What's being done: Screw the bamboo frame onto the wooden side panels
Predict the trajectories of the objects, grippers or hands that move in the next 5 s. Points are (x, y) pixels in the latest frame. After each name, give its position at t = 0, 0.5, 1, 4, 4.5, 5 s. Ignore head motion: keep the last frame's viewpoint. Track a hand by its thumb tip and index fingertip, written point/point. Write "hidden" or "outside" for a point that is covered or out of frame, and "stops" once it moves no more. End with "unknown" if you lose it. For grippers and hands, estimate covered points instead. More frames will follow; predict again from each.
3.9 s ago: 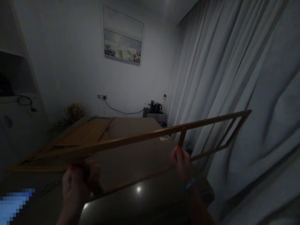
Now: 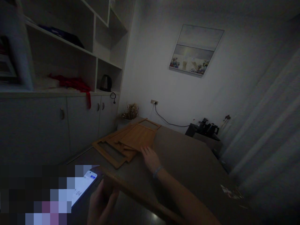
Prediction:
long bamboo ladder frame: (150, 205) (147, 204) outside outside outside outside
solid wooden panel: (138, 137) (140, 136) (163, 129) hidden (231, 201) (210, 188)
left hand: (118, 186)/(117, 182) (117, 186)/(115, 185) (128, 192)/(126, 193) (183, 195)/(185, 191) (187, 198)/(197, 186) (181, 192)/(186, 172)
right hand: (146, 155)/(141, 148) (151, 150)/(146, 144) (184, 147)/(181, 143) unknown

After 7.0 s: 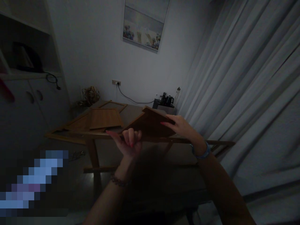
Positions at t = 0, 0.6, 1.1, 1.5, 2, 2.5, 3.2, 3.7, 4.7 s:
long bamboo ladder frame: (166, 152) (164, 150) (161, 153) (163, 151) (160, 151) (165, 151) (165, 152) (159, 154) (159, 155)
solid wooden panel: (151, 125) (147, 127) (143, 130) (149, 126) (161, 111) (155, 106) (142, 122) (125, 129) (117, 130)
left hand: (104, 130)/(126, 145) (125, 136)/(128, 133) (93, 142)/(92, 139) (91, 140)/(100, 147) (92, 139)/(101, 145) (94, 136)/(104, 145) (97, 140)/(104, 148) (96, 142)/(104, 149) (102, 150)/(107, 151)
right hand: (161, 123)/(162, 123) (156, 126)/(158, 127) (156, 127)/(157, 127) (160, 122)/(161, 123) (172, 105)/(172, 103) (170, 98)/(169, 97) (144, 116)/(144, 114) (135, 114)/(131, 117) (122, 117)/(121, 121)

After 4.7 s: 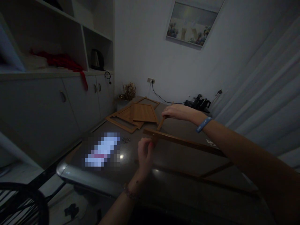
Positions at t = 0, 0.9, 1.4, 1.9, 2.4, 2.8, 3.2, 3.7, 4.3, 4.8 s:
left hand: (151, 143)/(153, 145) (152, 141)/(154, 142) (151, 140)/(155, 141) (155, 141)/(158, 143) (155, 141)/(159, 141) (155, 141)/(158, 143) (155, 141)/(157, 144) (160, 142)/(161, 145) stops

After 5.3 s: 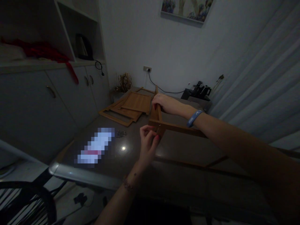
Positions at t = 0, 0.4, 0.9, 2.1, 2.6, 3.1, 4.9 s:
long bamboo ladder frame: (215, 159) (214, 159) (214, 159) (221, 159) (222, 159) (223, 159) (232, 159)
solid wooden panel: (157, 116) (157, 116) (158, 112) (158, 113) (158, 111) (161, 110) (161, 109)
left hand: (158, 135)/(158, 138) (152, 134)/(152, 135) (164, 120)/(166, 115) (175, 132)/(160, 125) stops
right hand: (158, 105)/(155, 110) (158, 106)/(155, 110) (157, 106)/(155, 109) (161, 107)/(157, 111) (163, 107)/(154, 105) (208, 145)/(209, 149) (154, 125)/(154, 120)

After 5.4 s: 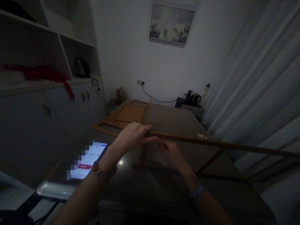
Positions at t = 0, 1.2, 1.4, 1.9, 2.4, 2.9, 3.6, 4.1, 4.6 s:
long bamboo ladder frame: (210, 161) (210, 160) (209, 159) (208, 157) (207, 158) (204, 156) (206, 158) stops
solid wooden panel: (147, 121) (147, 121) (147, 122) (147, 117) (146, 118) (146, 131) stops
left hand: (157, 139)/(146, 134) (158, 139)/(147, 134) (158, 139)/(146, 134) (158, 139)/(147, 133) (158, 143)/(151, 124) (113, 140)/(112, 141) (120, 145)/(118, 147) (119, 145)/(119, 148) (125, 153)/(123, 157)
right hand: (160, 144)/(157, 144) (174, 177)/(178, 186) (167, 118)/(170, 127) (147, 117)/(150, 121) (144, 119)/(149, 124) stops

